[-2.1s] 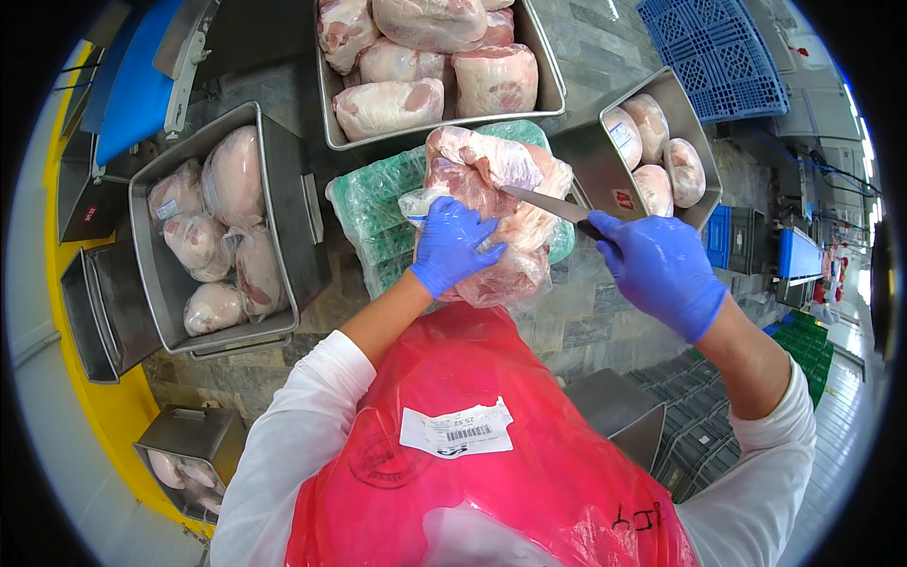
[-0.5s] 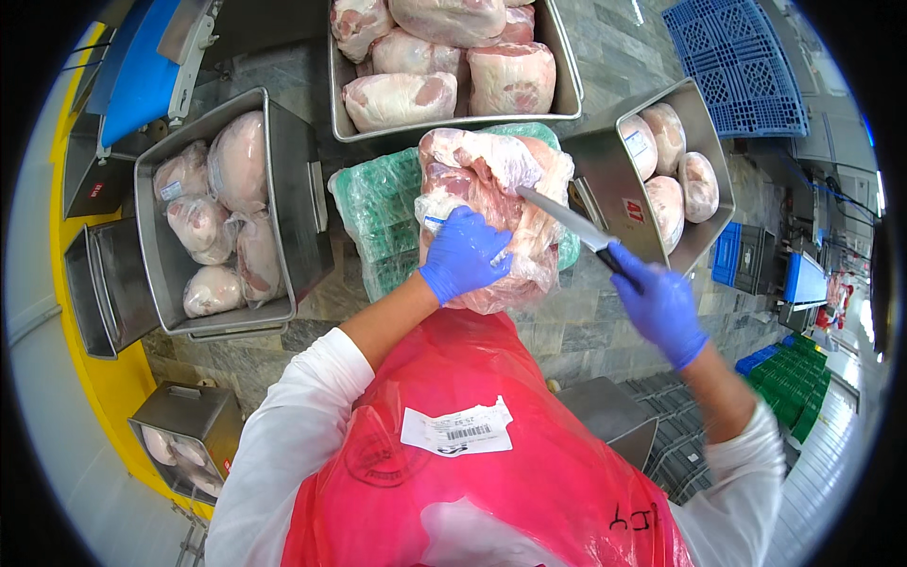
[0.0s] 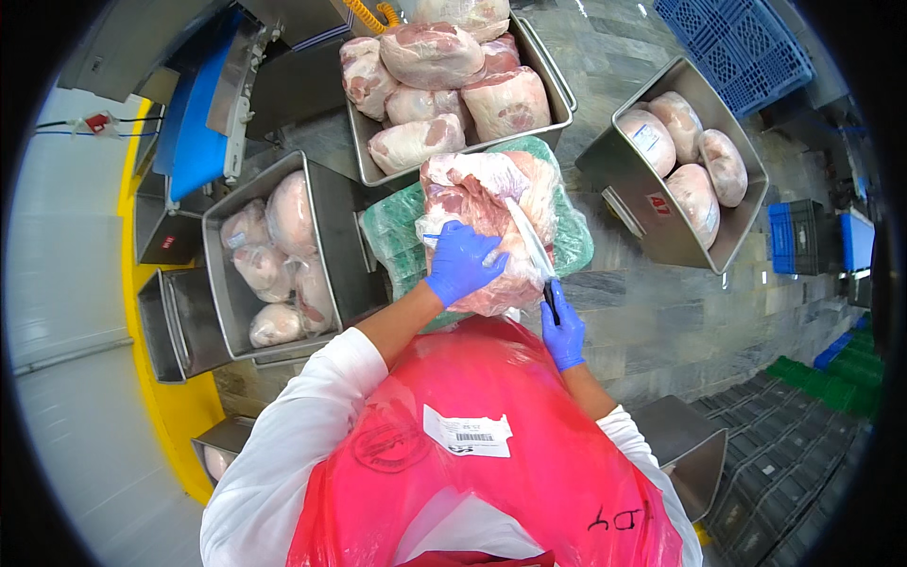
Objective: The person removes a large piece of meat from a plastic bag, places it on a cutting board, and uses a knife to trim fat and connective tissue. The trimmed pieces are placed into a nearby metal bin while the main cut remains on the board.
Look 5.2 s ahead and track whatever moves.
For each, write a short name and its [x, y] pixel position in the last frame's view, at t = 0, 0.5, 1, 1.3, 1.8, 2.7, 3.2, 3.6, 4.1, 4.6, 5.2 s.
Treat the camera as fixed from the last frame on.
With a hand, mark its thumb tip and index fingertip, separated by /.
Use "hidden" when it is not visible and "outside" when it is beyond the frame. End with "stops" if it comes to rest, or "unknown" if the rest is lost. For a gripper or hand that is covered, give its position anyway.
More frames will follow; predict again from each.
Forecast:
long knife with black handle: [536, 255] [535, 258] [595, 265] [615, 266] [603, 292] [595, 253] [579, 228] [579, 274] [576, 273] [604, 249] [605, 255]
left hand: [504, 257]/[497, 244] [513, 266]/[506, 245] [542, 257]/[528, 215] [535, 273]/[540, 243] [519, 275]/[512, 230] [479, 250]/[476, 222] [471, 253]/[457, 218] [467, 251]/[455, 216] [462, 244]/[451, 207] [463, 243]/[453, 206] [463, 253]/[456, 214]
right hand: [544, 303]/[555, 279] [538, 312]/[551, 282] [611, 320]/[617, 285] [627, 324]/[637, 291] [626, 342]/[630, 310] [634, 293]/[627, 267] [622, 267]/[604, 232] [593, 323]/[599, 297] [592, 330]/[602, 299] [647, 297]/[638, 267] [645, 301]/[637, 268]

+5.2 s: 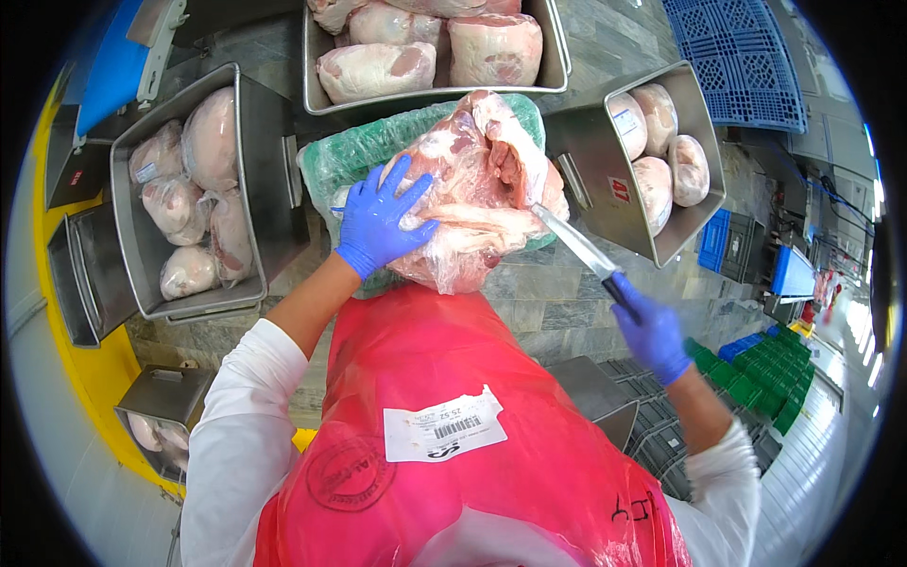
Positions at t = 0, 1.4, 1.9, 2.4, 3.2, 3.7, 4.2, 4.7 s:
long knife with black handle: [588, 255] [546, 285] [551, 261] [570, 266] [572, 215] [543, 251] [569, 283] [553, 274]
left hand: [432, 221]/[432, 177] [483, 173]/[455, 160] [481, 182]/[470, 183] [486, 186]/[468, 178] [494, 221]/[483, 222] [492, 223]/[478, 224] [492, 184]/[476, 176] [496, 192]/[489, 193]
right hand: [618, 310]/[619, 278] [545, 348]/[564, 321] [554, 329]/[572, 293] [581, 333]/[591, 303] [605, 263]/[598, 234] [541, 300]/[557, 275] [578, 340]/[590, 315] [571, 326]/[573, 296]

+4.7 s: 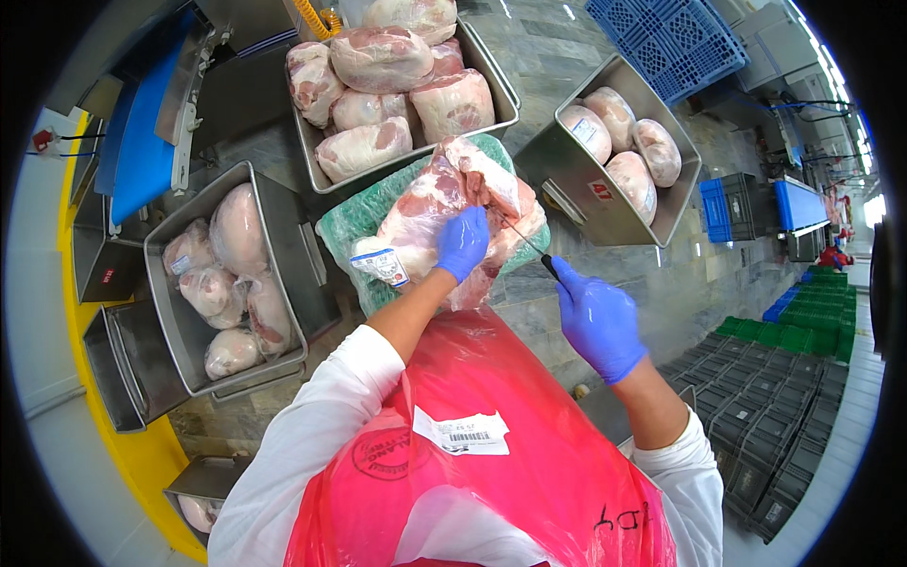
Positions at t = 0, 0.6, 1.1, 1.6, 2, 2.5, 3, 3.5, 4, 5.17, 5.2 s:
long knife with black handle: [536, 249] [516, 275] [570, 274] [584, 321] [576, 301] [565, 304] [546, 303] [538, 284] [523, 290] [545, 307] [546, 306]
left hand: [483, 215]/[479, 218] [490, 221]/[485, 229] [481, 229]/[462, 220] [504, 246]/[508, 226] [502, 270]/[513, 255] [495, 289]/[497, 267] [492, 253]/[469, 232] [479, 240]/[470, 239] [489, 250]/[479, 251] [493, 234]/[481, 234] [492, 235]/[480, 235]
right hand: [567, 288]/[560, 263] [520, 323]/[526, 294] [596, 322]/[598, 294] [597, 357]/[603, 335] [588, 348]/[596, 324] [589, 353]/[592, 325] [568, 346]/[572, 326] [551, 332]/[551, 304] [525, 337]/[535, 315] [559, 358]/[568, 333] [560, 358]/[568, 334]

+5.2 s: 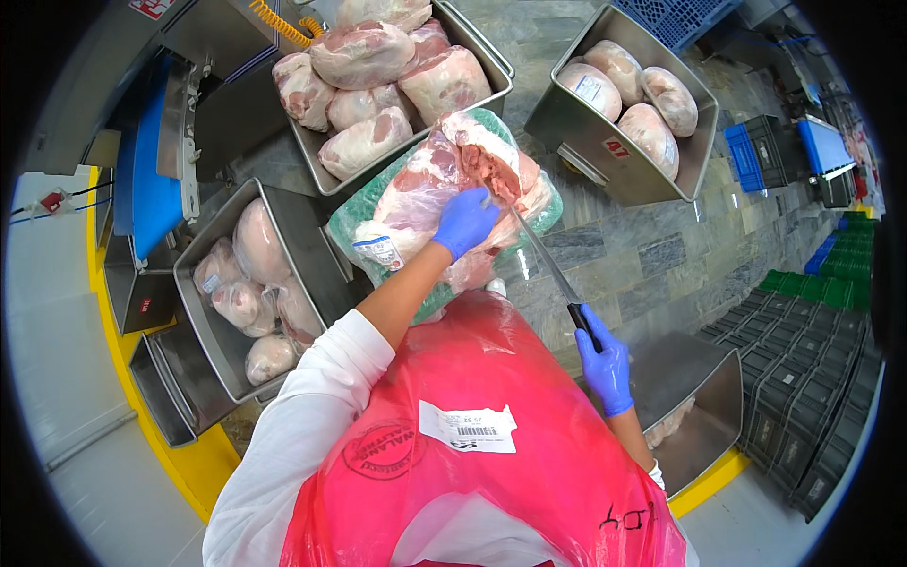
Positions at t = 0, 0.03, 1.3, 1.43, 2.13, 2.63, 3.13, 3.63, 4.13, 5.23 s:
long knife with black handle: [558, 278] [559, 277] [567, 252] [568, 245] [570, 240] [561, 208] [532, 237] [529, 240] [544, 198] [534, 149]
left hand: [495, 208]/[484, 210] [494, 209]/[483, 211] [497, 214]/[492, 215] [496, 210]/[493, 215] [494, 211]/[490, 215] [419, 172]/[390, 159] [431, 184]/[406, 169] [432, 184]/[409, 168] [514, 255]/[508, 210] [444, 196]/[417, 169]
right hand: [579, 331]/[586, 304] [580, 332]/[587, 304] [596, 283]/[599, 278] [598, 272]/[605, 265] [593, 261]/[591, 247] [597, 232]/[588, 210] [552, 285]/[555, 255] [539, 289]/[548, 260] [594, 240]/[580, 210] [589, 149]/[562, 136]

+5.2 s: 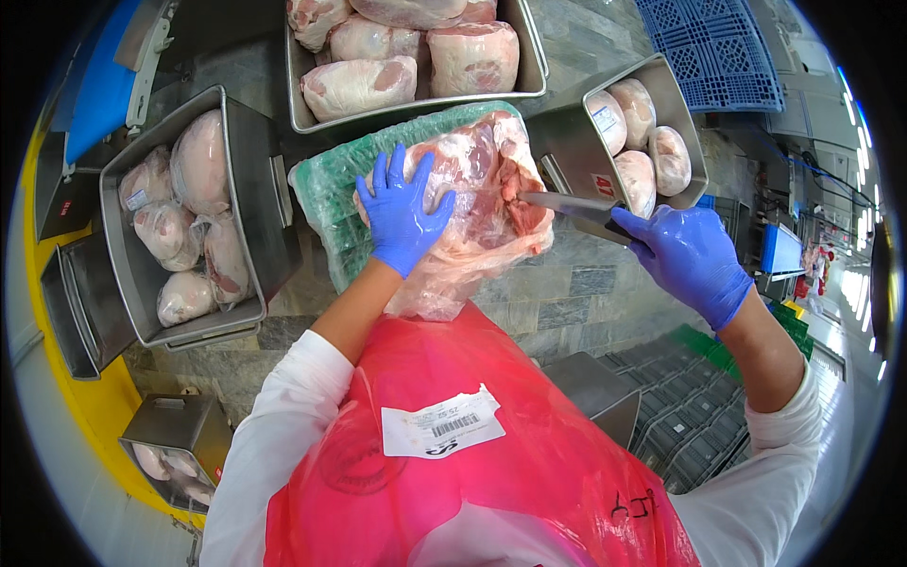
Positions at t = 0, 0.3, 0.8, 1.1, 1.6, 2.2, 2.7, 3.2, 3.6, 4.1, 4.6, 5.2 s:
long knife with black handle: [587, 211] [587, 215] [549, 251] [508, 225] [596, 248] [582, 228] [561, 246] [566, 244] [576, 232] [550, 247] [532, 246] [552, 249]
left hand: [449, 195]/[432, 155] [445, 198]/[433, 158] [437, 193]/[427, 153] [428, 186]/[415, 148] [444, 188]/[433, 146] [445, 199]/[438, 156] [442, 194]/[435, 151] [442, 186]/[435, 145] [439, 190]/[433, 151] [434, 193]/[433, 152] [426, 187]/[427, 151] [419, 187]/[414, 150]
right hand: [640, 242]/[621, 216] [639, 256]/[624, 222] [565, 296]/[572, 269] [521, 282]/[534, 254] [633, 297]/[629, 261] [620, 273]/[611, 237] [577, 291]/[583, 263] [591, 293]/[588, 259] [617, 276]/[596, 236] [570, 300]/[574, 264] [538, 298]/[549, 268] [565, 296]/[578, 261]

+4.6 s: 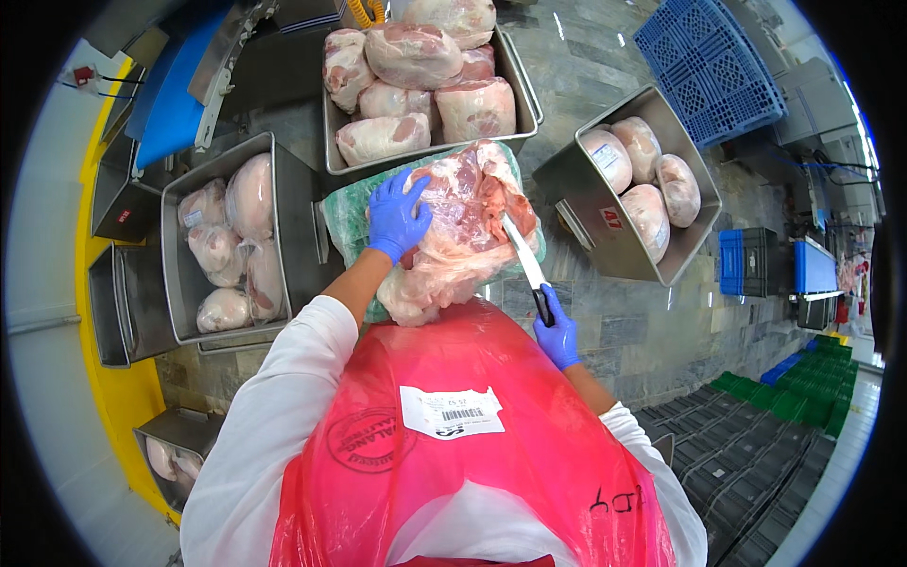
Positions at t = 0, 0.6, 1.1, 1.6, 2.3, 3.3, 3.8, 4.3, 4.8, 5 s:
long knife with black handle: [529, 265] [538, 256] [541, 243] [550, 250] [542, 286] [535, 299] [539, 288] [552, 285] [542, 294] [545, 296]
left hand: [426, 208]/[426, 178] [421, 208]/[416, 178] [437, 226]/[433, 190] [434, 225]/[434, 190] [490, 253]/[471, 221] [488, 222]/[493, 221] [486, 233]/[494, 228] [502, 226]/[487, 228] [494, 226]/[488, 232] [492, 232]/[487, 239]
right hand: [539, 316]/[546, 285] [556, 303]/[565, 267] [572, 293]/[575, 278] [573, 296]/[575, 283] [551, 343]/[566, 335] [538, 356]/[552, 345] [542, 346]/[554, 332] [549, 340]/[558, 330] [544, 349]/[552, 339] [548, 351]/[556, 339]

